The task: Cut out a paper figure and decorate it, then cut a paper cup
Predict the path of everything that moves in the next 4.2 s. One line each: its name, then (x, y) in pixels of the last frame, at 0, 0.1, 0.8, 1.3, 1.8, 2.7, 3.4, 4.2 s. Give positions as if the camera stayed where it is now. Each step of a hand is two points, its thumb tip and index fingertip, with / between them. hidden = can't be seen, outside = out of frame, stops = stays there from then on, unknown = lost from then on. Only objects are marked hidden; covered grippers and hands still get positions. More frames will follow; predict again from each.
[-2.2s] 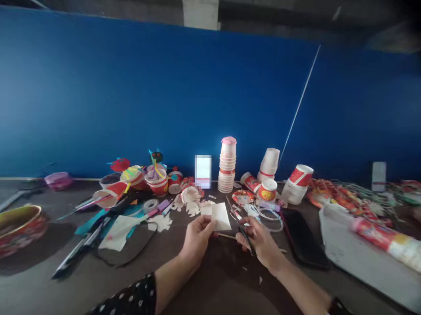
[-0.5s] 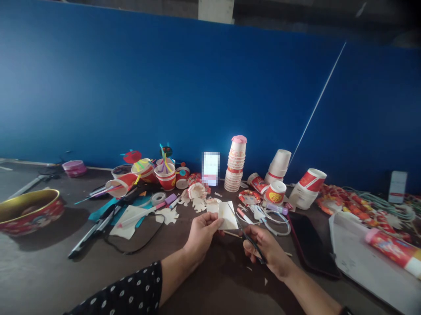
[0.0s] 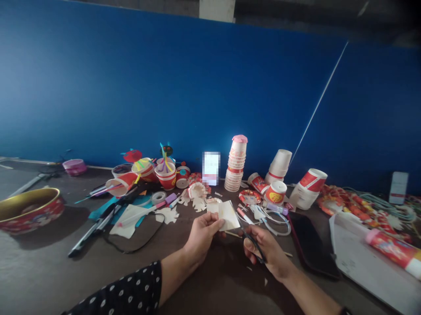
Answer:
left hand: (227, 219)/(220, 223) (227, 219)/(220, 224) (227, 220)/(220, 224) (228, 220)/(220, 224) (227, 219)/(220, 223) (226, 218)/(220, 222) (222, 215)/(219, 217) (219, 213)/(218, 214)
right hand: (244, 238)/(241, 239) (244, 238)/(241, 239) (243, 237)/(241, 239) (241, 237)/(241, 238) (240, 236)/(240, 239) (240, 235)/(240, 240) (242, 238)/(242, 241) (246, 241)/(247, 246)

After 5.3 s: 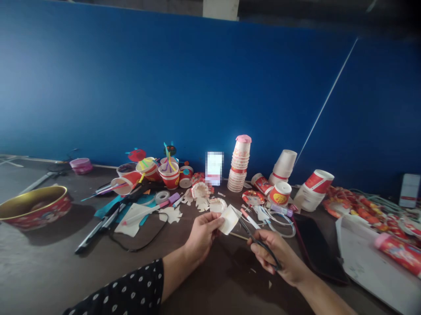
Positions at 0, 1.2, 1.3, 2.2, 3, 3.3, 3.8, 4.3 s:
white paper piece: (228, 220) (233, 226) (233, 226) stops
left hand: (227, 218)/(223, 222) (230, 221)/(226, 224) (231, 223)/(226, 225) (232, 225)/(224, 228) (233, 226)/(225, 231) (233, 226)/(225, 232) (233, 227)/(225, 233) (232, 225)/(224, 230)

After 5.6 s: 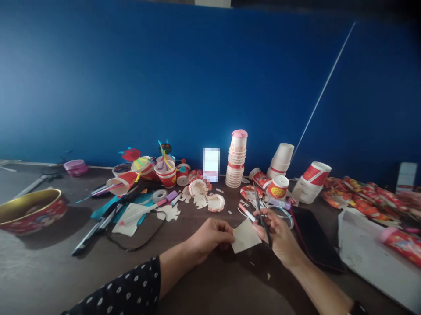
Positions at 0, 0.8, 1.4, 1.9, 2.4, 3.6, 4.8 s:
white paper piece: (245, 236) (244, 244) (221, 197) (223, 197) (226, 200) stops
black-handled scissors: (262, 219) (257, 220) (253, 230) stops
left hand: (235, 240)/(233, 239) (241, 251)/(245, 251) (225, 201)/(220, 202) (229, 202)/(224, 203) (233, 206)/(229, 207) (235, 206)/(230, 209) (236, 206)/(233, 209)
right hand: (251, 228)/(256, 217) (246, 230)/(251, 218) (245, 230)/(246, 228) (242, 239)/(243, 235) (241, 238)/(243, 236) stops

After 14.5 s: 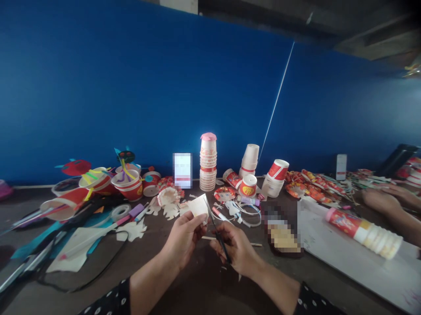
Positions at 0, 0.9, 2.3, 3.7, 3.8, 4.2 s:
white paper piece: (199, 208) (199, 207) (202, 207) (205, 202) stops
left hand: (209, 214)/(205, 215) (209, 215)/(206, 214) (210, 217)/(207, 215) (200, 209)/(193, 208) (199, 209)/(193, 207) (202, 211)/(195, 211)

